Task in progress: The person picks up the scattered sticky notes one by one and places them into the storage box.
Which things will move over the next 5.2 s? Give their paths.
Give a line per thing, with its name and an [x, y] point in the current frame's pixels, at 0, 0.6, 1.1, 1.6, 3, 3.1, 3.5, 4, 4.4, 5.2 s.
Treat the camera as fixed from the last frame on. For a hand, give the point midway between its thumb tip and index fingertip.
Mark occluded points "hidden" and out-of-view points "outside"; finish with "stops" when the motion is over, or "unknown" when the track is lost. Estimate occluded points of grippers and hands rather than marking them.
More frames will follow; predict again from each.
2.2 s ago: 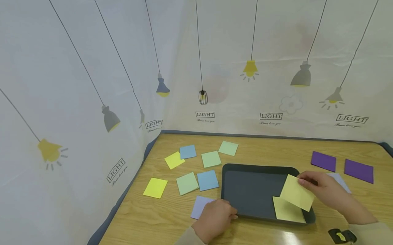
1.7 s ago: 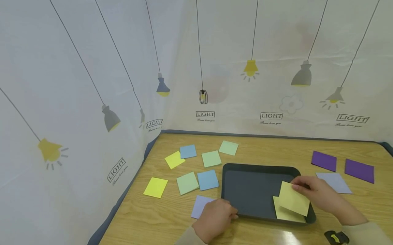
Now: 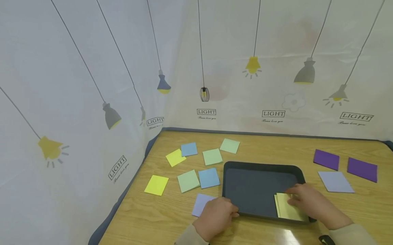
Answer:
right hand: [282, 194] [281, 195] [283, 191] [288, 185] [327, 179] [330, 180] [331, 180] [328, 179] [332, 176] [337, 172]

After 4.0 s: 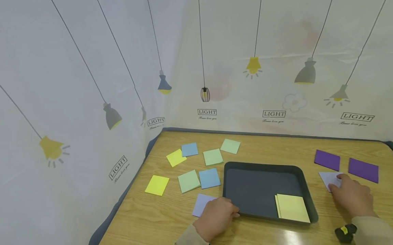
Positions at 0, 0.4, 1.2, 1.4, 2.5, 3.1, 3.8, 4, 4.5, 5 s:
lavender sticky note pad: [333, 180] [334, 180] [332, 184] [330, 186] [320, 176] [296, 178] [289, 183] [288, 184] stops
right hand: [329, 180] [332, 176] [338, 172] [336, 171] [324, 163] [298, 165] [292, 171] [291, 173] [288, 177] [288, 178]

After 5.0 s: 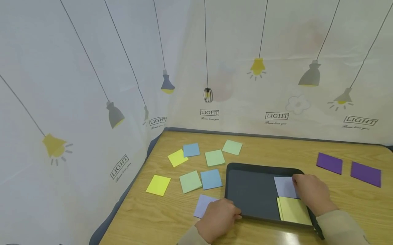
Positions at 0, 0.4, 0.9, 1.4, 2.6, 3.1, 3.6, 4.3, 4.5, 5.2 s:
right hand: [290, 180] [292, 183] [284, 190] [284, 189] [315, 169] [319, 164] [317, 160] [317, 158] [317, 160] [314, 163]

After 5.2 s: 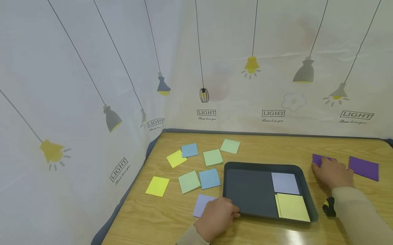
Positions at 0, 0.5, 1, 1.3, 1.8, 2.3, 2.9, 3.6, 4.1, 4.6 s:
dark purple sticky note pad: [323, 161] [321, 167] [323, 170] [323, 174] [323, 183] [321, 180] [317, 176] [288, 184] [268, 197] [264, 203]
right hand: [312, 159] [312, 169] [317, 171] [320, 170] [320, 178] [320, 168] [312, 163] [284, 170] [265, 181] [259, 184]

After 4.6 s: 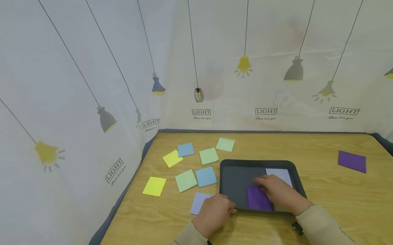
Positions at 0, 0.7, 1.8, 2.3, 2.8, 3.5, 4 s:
dark purple sticky note pad: [352, 161] [352, 161] [352, 161] [352, 161] [352, 159] [349, 161] [339, 161]
right hand: [254, 180] [274, 174] [306, 165] [320, 161] [329, 159] [324, 162] [327, 163]

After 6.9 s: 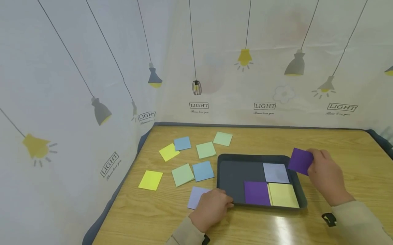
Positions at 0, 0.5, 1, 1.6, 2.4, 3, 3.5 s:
dark purple sticky note pad: [301, 162] [275, 171] [261, 185] [255, 192] stops
right hand: [306, 155] [280, 160] [261, 171] [254, 177] [254, 176] [253, 182] [258, 181]

